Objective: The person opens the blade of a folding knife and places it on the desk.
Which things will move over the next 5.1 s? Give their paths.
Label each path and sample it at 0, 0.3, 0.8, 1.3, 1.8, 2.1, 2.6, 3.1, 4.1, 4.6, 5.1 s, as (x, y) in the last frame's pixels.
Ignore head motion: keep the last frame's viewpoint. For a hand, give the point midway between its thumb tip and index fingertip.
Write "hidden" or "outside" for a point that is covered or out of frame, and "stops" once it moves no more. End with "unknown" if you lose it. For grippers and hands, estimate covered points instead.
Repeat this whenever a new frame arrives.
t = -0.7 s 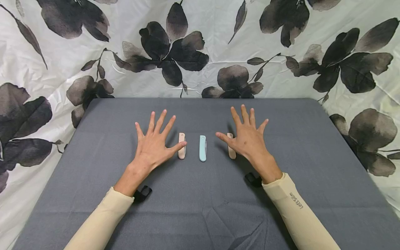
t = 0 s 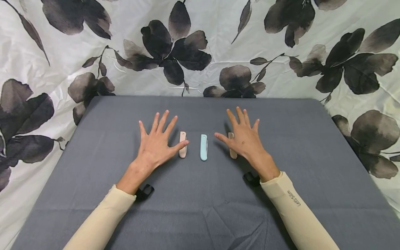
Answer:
pink folding knife: (182, 144) (182, 144) (182, 144) (182, 144) (182, 144) (182, 144) (182, 144) (181, 141) (182, 130) (182, 133) (182, 137)
left hand: (186, 129) (186, 135) (188, 143) (189, 149) (189, 149) (188, 150) (187, 150) (183, 143) (187, 133) (185, 133) (186, 136)
right hand: (226, 122) (222, 124) (210, 129) (200, 131) (194, 133) (190, 133) (187, 136) (188, 133) (189, 123) (188, 125) (190, 129)

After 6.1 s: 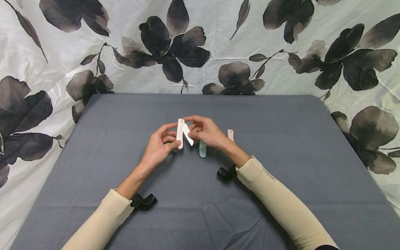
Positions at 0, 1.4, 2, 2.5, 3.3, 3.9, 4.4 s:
pink folding knife: (181, 133) (180, 136) (180, 138) (182, 142) (183, 145) (185, 150) (187, 156)
left hand: (184, 133) (183, 139) (181, 142) (182, 146) (182, 149) (182, 153) (182, 158)
right hand: (189, 128) (196, 130) (199, 134) (200, 137) (202, 141) (202, 145) (202, 149)

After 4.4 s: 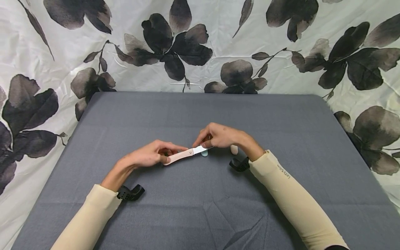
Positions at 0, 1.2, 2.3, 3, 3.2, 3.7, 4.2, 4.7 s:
pink folding knife: (187, 153) (190, 137) (188, 138) (185, 139) (185, 140) (184, 140) (184, 141) (188, 137)
left hand: (182, 156) (188, 148) (190, 151) (188, 153) unknown
right hand: (202, 147) (203, 119) (198, 117) (194, 121) (193, 122) (193, 123) (193, 124) (201, 122)

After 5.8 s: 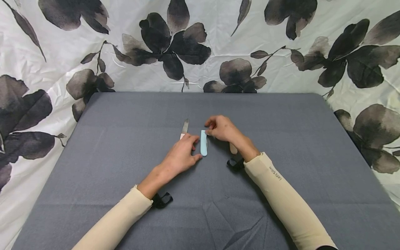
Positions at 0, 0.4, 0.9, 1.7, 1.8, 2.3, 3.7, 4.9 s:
light blue folding knife: (204, 143) (204, 143) (203, 143) (199, 132) (199, 131) (199, 128) (196, 130) (193, 129)
left hand: (205, 148) (208, 150) (208, 147) (205, 137) (204, 136) (204, 132) (198, 131) (195, 134)
right hand: (210, 129) (209, 132) (209, 132) (205, 122) (205, 122) (205, 121) (202, 124) (205, 125)

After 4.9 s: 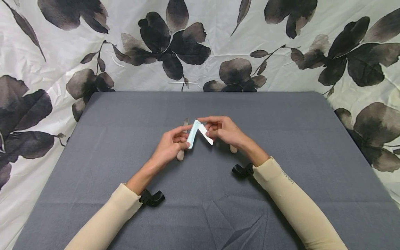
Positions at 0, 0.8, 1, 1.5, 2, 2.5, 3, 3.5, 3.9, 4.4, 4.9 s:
light blue folding knife: (194, 131) (194, 133) (194, 135) (195, 139) (196, 142) (196, 143) (199, 148) (201, 152) (200, 147) (199, 136) (202, 136)
left hand: (196, 135) (194, 138) (195, 139) (194, 143) (193, 147) (192, 148) (192, 152) (192, 155) (194, 150) (195, 142) (202, 147)
right hand: (206, 127) (209, 129) (210, 130) (212, 134) (213, 137) (212, 138) (214, 142) (215, 146) (214, 141) (216, 124) (215, 116)

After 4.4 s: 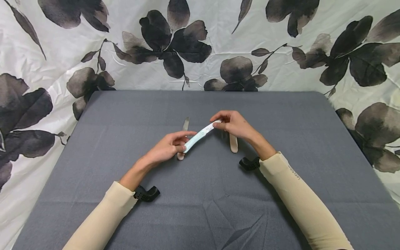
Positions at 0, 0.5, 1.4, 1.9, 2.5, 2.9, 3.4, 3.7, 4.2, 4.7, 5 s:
left hand: (196, 141) (202, 146) (206, 149) (207, 153) (208, 155) (207, 153) (214, 143) (222, 146) (232, 150) stops
right hand: (217, 123) (216, 115) (212, 117) (210, 122) (209, 124) (211, 122) (224, 118) (234, 122) (236, 129) (237, 132) (237, 133)

